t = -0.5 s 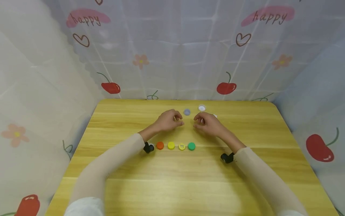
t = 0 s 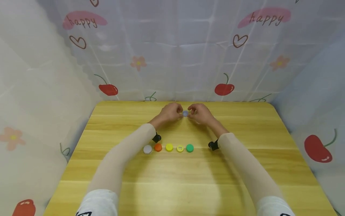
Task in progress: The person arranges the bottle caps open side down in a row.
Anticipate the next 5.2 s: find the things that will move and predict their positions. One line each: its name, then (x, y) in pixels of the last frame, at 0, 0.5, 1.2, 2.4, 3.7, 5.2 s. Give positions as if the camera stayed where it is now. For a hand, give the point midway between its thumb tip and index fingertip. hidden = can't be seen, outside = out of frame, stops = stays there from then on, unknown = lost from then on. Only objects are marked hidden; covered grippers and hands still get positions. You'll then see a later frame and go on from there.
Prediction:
gray bottle cap: (185, 113) (186, 114) (185, 126) (183, 139) (188, 135) (200, 147)
left hand: (184, 113) (186, 114) (186, 127) (181, 139) (187, 136) (200, 148)
right hand: (189, 113) (188, 115) (189, 127) (187, 141) (191, 137) (202, 148)

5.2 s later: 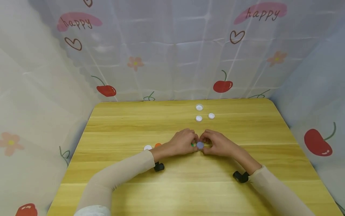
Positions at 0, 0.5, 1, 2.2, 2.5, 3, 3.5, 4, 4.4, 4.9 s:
white bottle cap with red print: (199, 118) (199, 118) (199, 118) (196, 135) (194, 138) (193, 138) (190, 140) (191, 141) (192, 139) (203, 143)
left hand: (200, 146) (199, 134) (198, 118) (195, 135) (192, 139) (191, 139) (188, 140) (190, 140) (190, 140) (202, 144)
right hand: (202, 147) (204, 136) (201, 119) (198, 137) (196, 141) (195, 140) (195, 138) (195, 140) (195, 140) (205, 145)

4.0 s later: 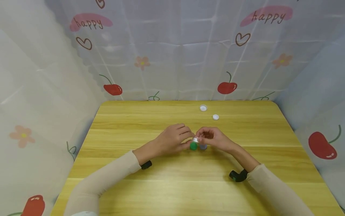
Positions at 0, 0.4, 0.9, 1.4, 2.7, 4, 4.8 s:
white bottle cap with red print: (196, 140) (197, 137) (207, 142) (216, 145) stops
white bottle cap with green print: (216, 117) (216, 117) (216, 117) (216, 117) (217, 117) (214, 136) (206, 144)
left hand: (195, 139) (195, 139) (206, 143) (214, 146) (215, 114) (213, 137) (203, 144)
right hand: (199, 139) (200, 139) (209, 144) (217, 146) (219, 118) (216, 138) (209, 146)

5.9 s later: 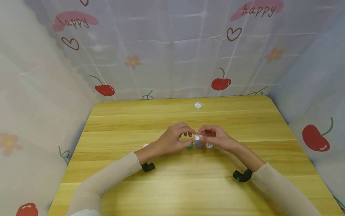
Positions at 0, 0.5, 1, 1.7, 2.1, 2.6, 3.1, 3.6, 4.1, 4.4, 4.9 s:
white bottle cap with green print: (198, 137) (197, 136) (212, 140) (219, 143) stops
large plain white bottle cap: (198, 105) (198, 105) (198, 105) (198, 105) (198, 105) (198, 105) (198, 106) (199, 106) (196, 125) (194, 138) (194, 141)
left hand: (197, 138) (196, 138) (212, 142) (218, 143) (217, 141) (196, 112) (198, 105) (199, 106) (196, 126) (194, 139) (190, 140)
right hand: (201, 138) (200, 138) (215, 143) (222, 144) (222, 144) (211, 121) (202, 107) (201, 107) (199, 127) (196, 139) (197, 142)

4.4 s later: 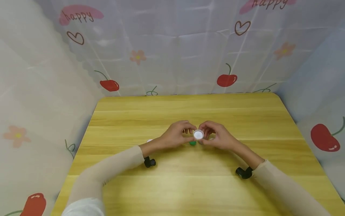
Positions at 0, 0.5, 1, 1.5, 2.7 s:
large plain white bottle cap: (198, 135) (198, 138) (197, 134) (196, 129) (212, 137)
left hand: (199, 136) (194, 137) (193, 134) (191, 129) (210, 138)
right hand: (201, 136) (201, 140) (201, 136) (199, 130) (214, 139)

